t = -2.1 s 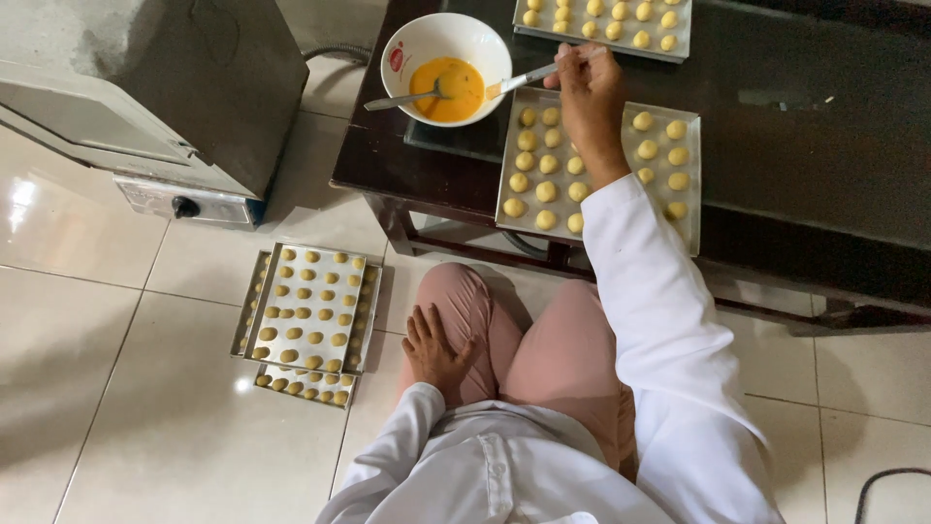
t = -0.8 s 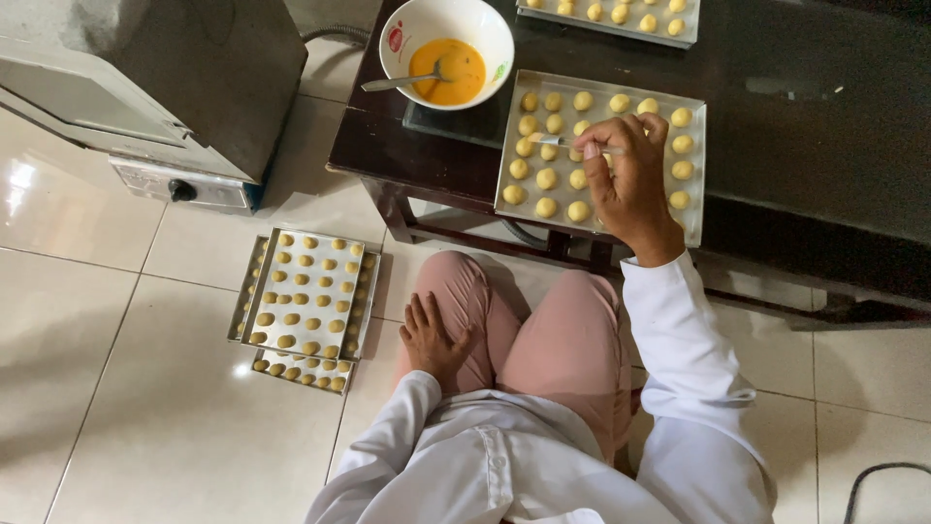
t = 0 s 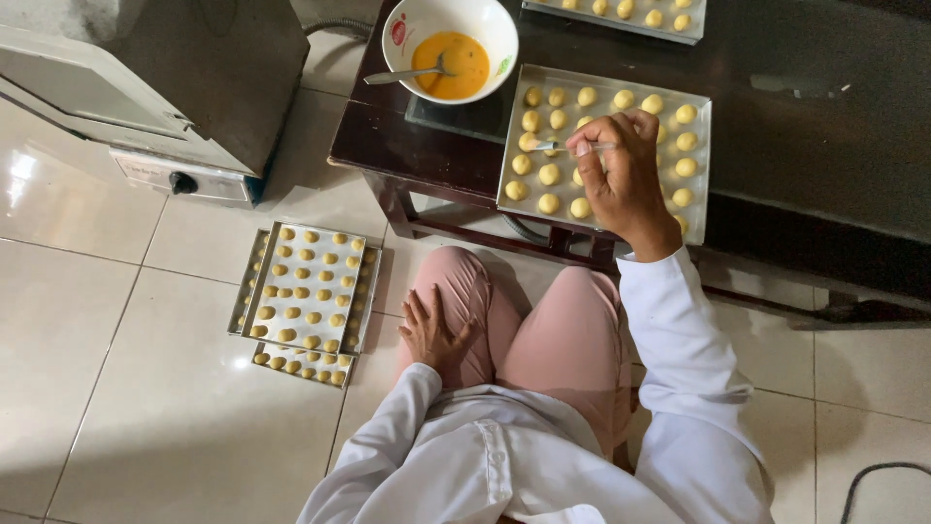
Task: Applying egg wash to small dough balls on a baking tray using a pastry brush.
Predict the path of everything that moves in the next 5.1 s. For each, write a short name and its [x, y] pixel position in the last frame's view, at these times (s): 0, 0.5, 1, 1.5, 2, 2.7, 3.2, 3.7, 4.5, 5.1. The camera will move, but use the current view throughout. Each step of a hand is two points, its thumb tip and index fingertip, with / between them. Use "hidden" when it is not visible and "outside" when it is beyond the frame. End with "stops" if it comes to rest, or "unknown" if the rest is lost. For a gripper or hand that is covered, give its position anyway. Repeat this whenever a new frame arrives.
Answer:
small pastry brush with clear handle: [573, 146] [577, 141] [575, 178] [575, 174] [576, 163] [539, 74] [522, 53] [573, 94] [568, 216] [574, 207]
right hand: [578, 142]/[570, 148] [587, 133]/[579, 140] [583, 177]/[574, 179] [580, 173]/[570, 176] [586, 162]/[576, 163] [541, 69]/[536, 67] [525, 33]/[527, 37] [615, 73]/[608, 79] [581, 227]/[568, 222] [587, 212]/[575, 210]

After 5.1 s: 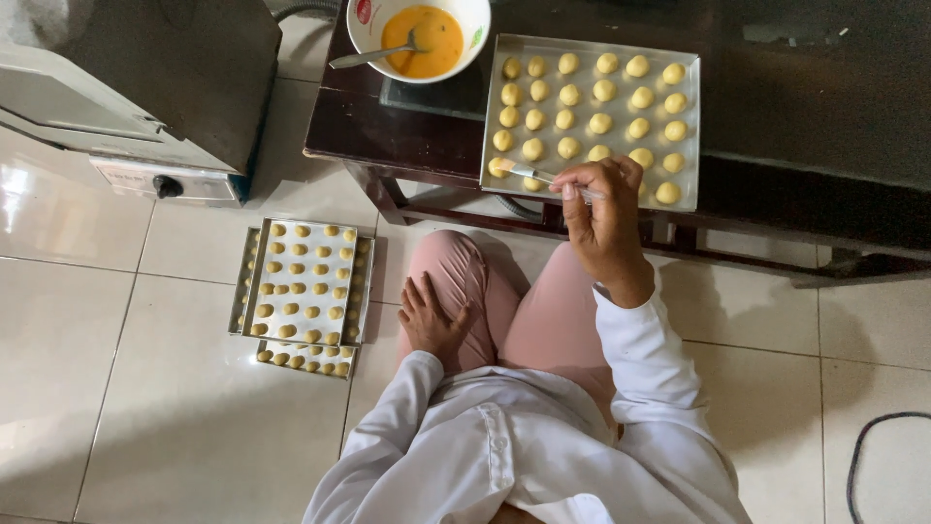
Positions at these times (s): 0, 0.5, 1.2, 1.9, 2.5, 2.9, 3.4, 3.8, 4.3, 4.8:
small pastry brush with clear handle: [553, 180] [558, 184] [561, 183] [563, 176] [560, 151] [554, 148] [556, 140] [547, 148] [557, 145] [562, 130]
right hand: [565, 185]/[555, 184] [570, 189]/[559, 188] [574, 186]/[563, 187] [579, 184]/[567, 183] [576, 155]/[561, 153] [565, 147]/[557, 150] [563, 135]/[556, 139] [556, 146]/[548, 147] [568, 143]/[558, 147] [573, 124]/[563, 129]

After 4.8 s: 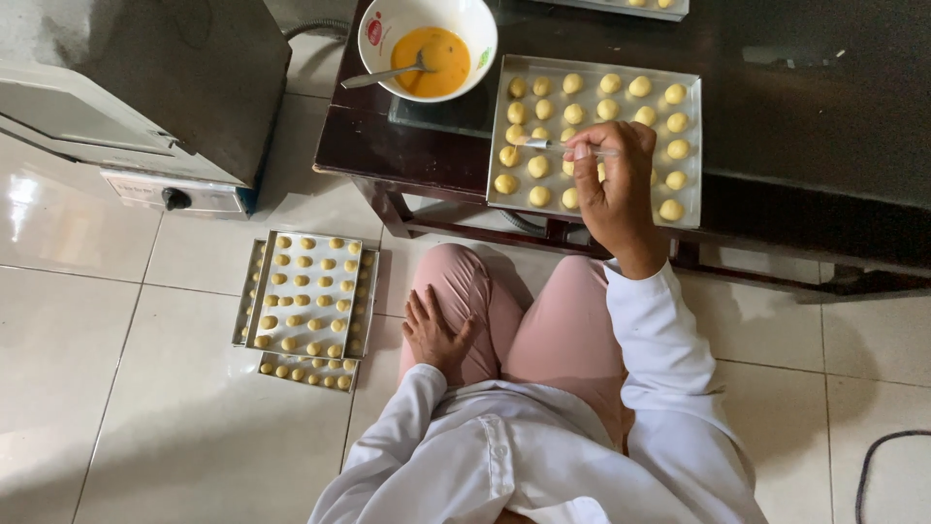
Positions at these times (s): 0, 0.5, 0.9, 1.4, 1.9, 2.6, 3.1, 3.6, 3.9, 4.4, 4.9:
small pastry brush with clear handle: [566, 147] [500, 71] [498, 60] [534, 54] [571, 107] [561, 143] [562, 137] [563, 120] [571, 108] [567, 116] [554, 77]
right hand: [576, 141]/[567, 145] [502, 73]/[501, 67] [501, 49]/[502, 52] [552, 46]/[554, 43] [590, 101]/[588, 96] [578, 142]/[568, 144] [578, 134]/[567, 138] [576, 117]/[566, 118] [584, 110]/[577, 106] [580, 117]/[571, 114] [562, 75]/[555, 72]

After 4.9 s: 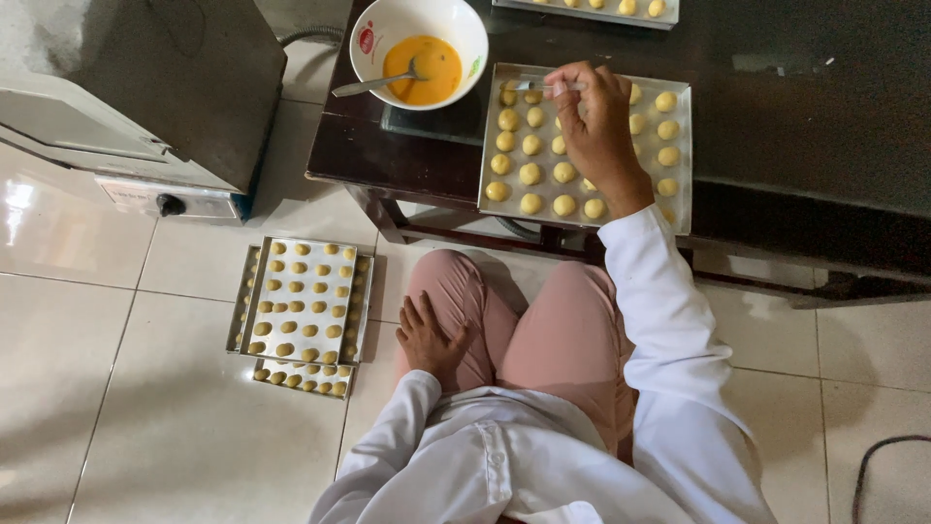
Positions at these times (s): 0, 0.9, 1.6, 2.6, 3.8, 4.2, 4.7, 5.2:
small pastry brush with clear handle: [547, 86] [556, 93] [557, 90] [494, 61] [581, 111] [580, 217] [583, 226] [593, 217]
right hand: [554, 84]/[547, 81] [565, 88]/[559, 87] [566, 92]/[560, 87] [499, 60]/[495, 55] [615, 102]/[607, 99] [594, 226]/[585, 219] [603, 232]/[590, 231] [614, 223]/[600, 221]

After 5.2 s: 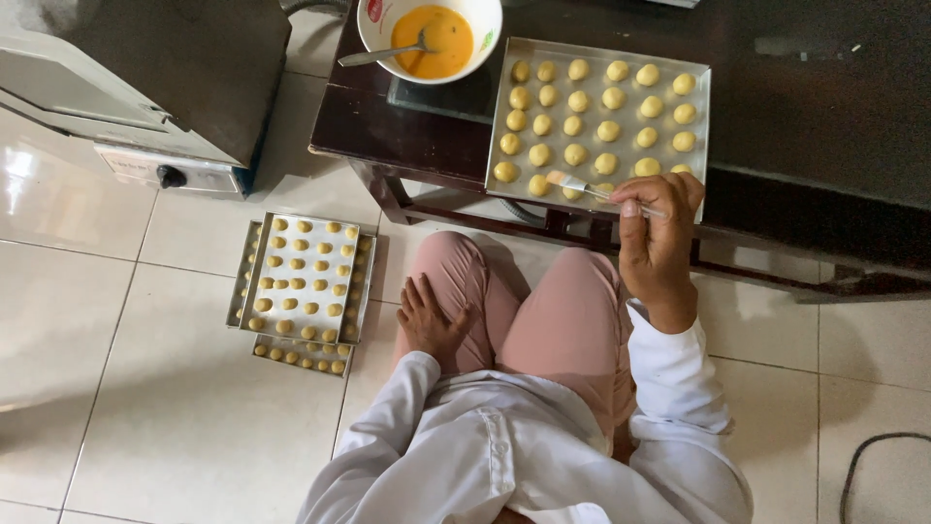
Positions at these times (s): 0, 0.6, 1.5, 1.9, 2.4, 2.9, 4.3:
small pastry brush with clear handle: [605, 195] [600, 190] [597, 189] [601, 185] [609, 188] [611, 158] [528, 19]
right hand: [628, 202]/[612, 199] [617, 191]/[604, 192] [615, 187]/[602, 191] [621, 183]/[608, 187] [633, 192]/[618, 195] [637, 162]/[621, 163] outside/[549, 1]

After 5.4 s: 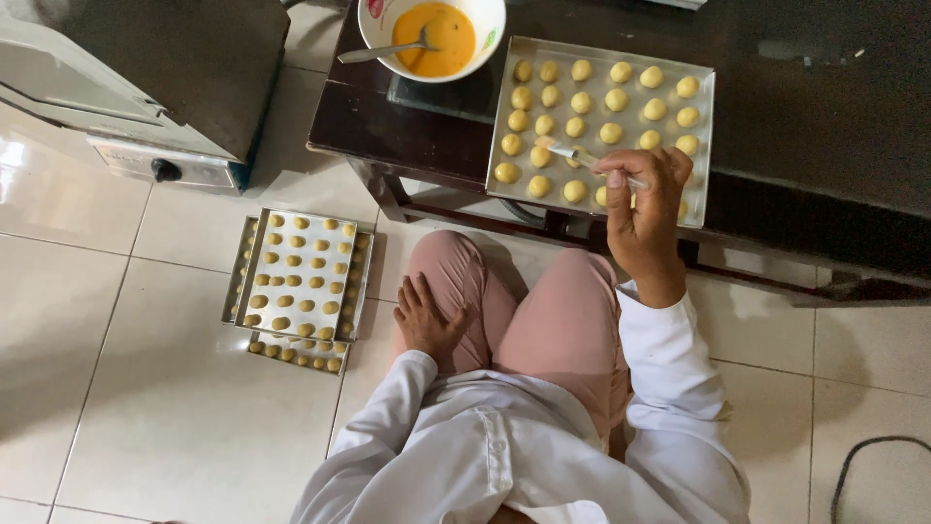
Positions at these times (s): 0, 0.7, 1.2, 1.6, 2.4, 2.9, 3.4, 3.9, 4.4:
small pastry brush with clear handle: [595, 164] [591, 160] [613, 173] [607, 160] [592, 168] [602, 193] [603, 197] [607, 203] [596, 179]
right hand: [613, 170]/[599, 168] [612, 161]/[599, 163] [637, 181]/[621, 176] [624, 162]/[609, 160] [609, 170]/[598, 171] [622, 192]/[611, 195] [623, 201]/[610, 199] [626, 201]/[614, 204] [618, 174]/[605, 178]

